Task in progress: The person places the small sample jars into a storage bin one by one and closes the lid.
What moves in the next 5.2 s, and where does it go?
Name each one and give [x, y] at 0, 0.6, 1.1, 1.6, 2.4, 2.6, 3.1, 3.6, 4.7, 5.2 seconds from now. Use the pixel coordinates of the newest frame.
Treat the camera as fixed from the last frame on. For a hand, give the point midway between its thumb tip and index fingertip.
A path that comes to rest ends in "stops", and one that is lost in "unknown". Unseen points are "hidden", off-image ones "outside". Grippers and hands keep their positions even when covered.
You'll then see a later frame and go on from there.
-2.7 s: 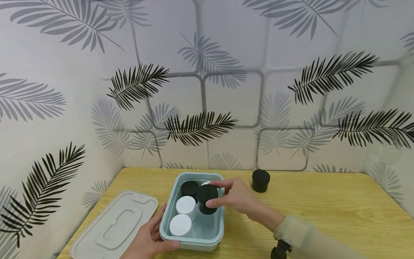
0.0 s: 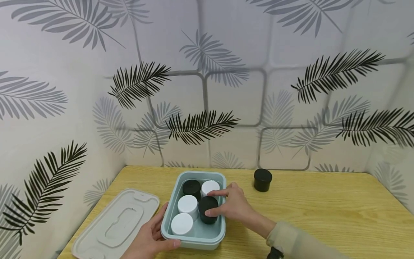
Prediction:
small black jar: [262, 180] [262, 180] [262, 180] [264, 182] [265, 185] [264, 186] [261, 189] [253, 195] [210, 209] [206, 221]
right hand: [207, 198] [238, 175] [258, 169] [261, 174] [263, 176] [263, 177] [261, 179] [253, 185] [213, 197] [208, 207]

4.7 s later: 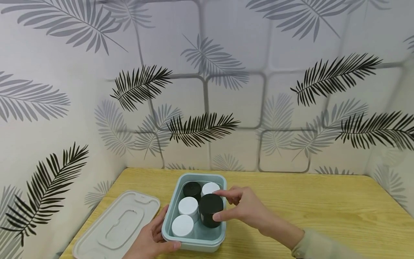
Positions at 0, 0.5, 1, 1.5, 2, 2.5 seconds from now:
small black jar: [211, 210] [206, 223] [207, 224] [206, 225] [205, 225] [207, 228]
right hand: [214, 198] [209, 208] [210, 213] [209, 215] stops

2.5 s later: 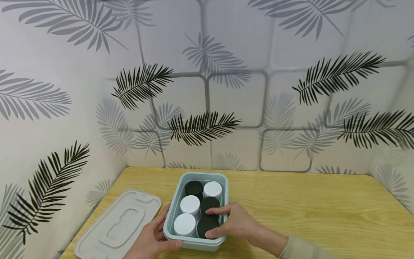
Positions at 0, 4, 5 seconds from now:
white plastic bin lid: [122, 224] [126, 222] [184, 180]
left hand: [180, 210] [92, 229] [158, 184]
right hand: [208, 216] [153, 242] [215, 174]

